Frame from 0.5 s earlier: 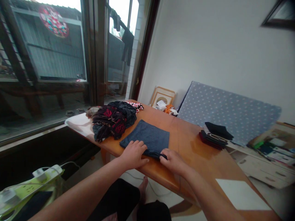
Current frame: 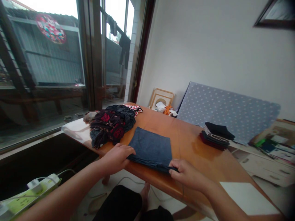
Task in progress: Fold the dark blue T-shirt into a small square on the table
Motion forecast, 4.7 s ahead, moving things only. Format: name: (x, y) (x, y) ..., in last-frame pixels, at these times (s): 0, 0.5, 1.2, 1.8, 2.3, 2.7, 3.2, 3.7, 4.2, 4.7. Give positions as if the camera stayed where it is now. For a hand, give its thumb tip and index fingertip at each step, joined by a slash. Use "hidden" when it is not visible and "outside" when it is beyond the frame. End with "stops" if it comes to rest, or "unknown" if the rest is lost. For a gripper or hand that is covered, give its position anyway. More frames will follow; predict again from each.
dark blue T-shirt: (151, 150) (152, 145) (152, 143) (152, 143) (154, 142) (154, 141) (149, 142) (148, 141) (155, 141) (155, 142)
left hand: (126, 160)/(135, 157) (141, 135)/(142, 135) (142, 131)/(142, 131) (140, 127)/(140, 126) (152, 137)/(152, 134) (153, 137)/(150, 132) (139, 129)/(137, 128) (140, 127)/(140, 125) (153, 139)/(150, 132) unknown
right hand: (172, 172)/(174, 175) (170, 142)/(172, 145) (168, 140)/(166, 140) (168, 137)/(169, 135) (159, 141)/(159, 136) (158, 143)/(161, 137) (158, 143)/(160, 137) (159, 142)/(160, 136) (160, 142)/(163, 136) (160, 141)/(163, 136)

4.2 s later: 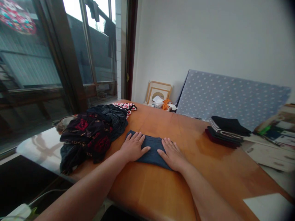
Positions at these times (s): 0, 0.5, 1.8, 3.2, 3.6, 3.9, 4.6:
dark blue T-shirt: (153, 150) (154, 150) (149, 151) (191, 192) (198, 199) (200, 201) (203, 192)
right hand: (159, 151)/(162, 141) (159, 149)/(163, 140) (163, 145)/(163, 141) (198, 184)/(193, 168) (229, 209)/(217, 187) outside/(223, 213) outside

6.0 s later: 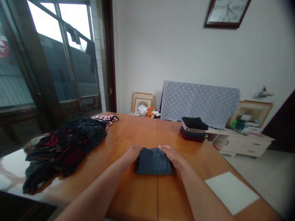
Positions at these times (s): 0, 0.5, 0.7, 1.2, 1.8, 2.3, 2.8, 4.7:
left hand: (145, 146)/(142, 152) (142, 150)/(141, 146) (142, 150)/(141, 146) (141, 148)/(142, 147) (153, 157)/(155, 149) (155, 163)/(155, 152) (154, 163)/(153, 151) (153, 157)/(153, 155)
right hand: (159, 146)/(159, 152) (159, 150)/(160, 146) (160, 149)/(159, 148) (160, 148)/(162, 151) (159, 147)/(161, 150) (158, 148)/(155, 145) (153, 155)/(151, 148) (172, 140)/(170, 146)

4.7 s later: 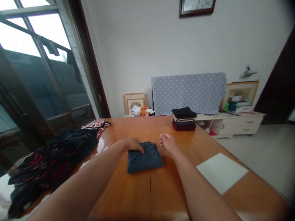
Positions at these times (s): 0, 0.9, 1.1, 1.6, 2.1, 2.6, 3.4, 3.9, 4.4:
dark blue T-shirt: (145, 158) (143, 159) (141, 161) (141, 162) (141, 162) (137, 162) (139, 163) (138, 159) (135, 157)
left hand: (144, 154)/(145, 152) (132, 171)/(136, 161) (121, 161)/(125, 157) (131, 165)/(133, 158) (131, 166)/(134, 160) (121, 165)/(124, 164) (132, 176)/(137, 168) (130, 170)/(131, 169) (124, 169)/(124, 153)
right hand: (161, 135)/(160, 140) (156, 139)/(157, 142) (147, 155)/(148, 153) (148, 156)/(147, 158) (148, 159)/(146, 161) (138, 172)/(136, 160) (139, 155)/(137, 155) (138, 173)/(136, 159) (141, 156)/(137, 153)

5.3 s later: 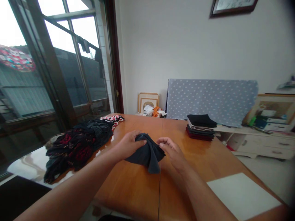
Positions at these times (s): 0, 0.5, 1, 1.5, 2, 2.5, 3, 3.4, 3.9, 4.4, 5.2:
dark blue T-shirt: (147, 153) (140, 148) (142, 161) (149, 152) (147, 162) (146, 169) (146, 169) (145, 169) (143, 170) stops
left hand: (146, 142)/(145, 141) (143, 136)/(142, 135) (146, 147)/(145, 146) (147, 142)/(146, 141) (133, 169)/(140, 166) (125, 169)/(131, 167) (133, 169)/(134, 162) (129, 161)/(132, 157) (134, 158)/(138, 152) (137, 155)/(140, 154) (136, 152)/(139, 151)
right hand: (160, 145)/(158, 142) (154, 152)/(156, 152) (153, 170)/(148, 147) (160, 152)/(159, 146) (159, 174)/(153, 167) (172, 185)/(167, 176) (165, 183)/(161, 178) (163, 177)/(162, 176) (141, 165)/(143, 165) (139, 163)/(142, 163) (140, 165)/(137, 159)

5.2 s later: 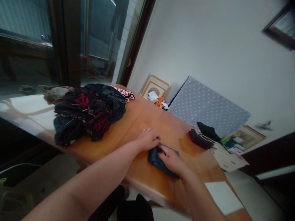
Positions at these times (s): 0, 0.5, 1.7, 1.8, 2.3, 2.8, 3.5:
dark blue T-shirt: (161, 160) (168, 160) (172, 159) (172, 159) (168, 158) (171, 160) (164, 158)
left hand: (157, 141)/(159, 140) (166, 146)/(167, 144) (167, 166)/(168, 148) (167, 166)/(168, 148) (165, 146)/(160, 139) (160, 171)/(165, 163) (158, 153)/(150, 153)
right hand: (159, 154)/(154, 146) (188, 146)/(184, 145) (199, 167)/(193, 162) (199, 171)/(194, 166) (201, 179)/(195, 173) (183, 182)/(182, 172) (170, 149)/(168, 146)

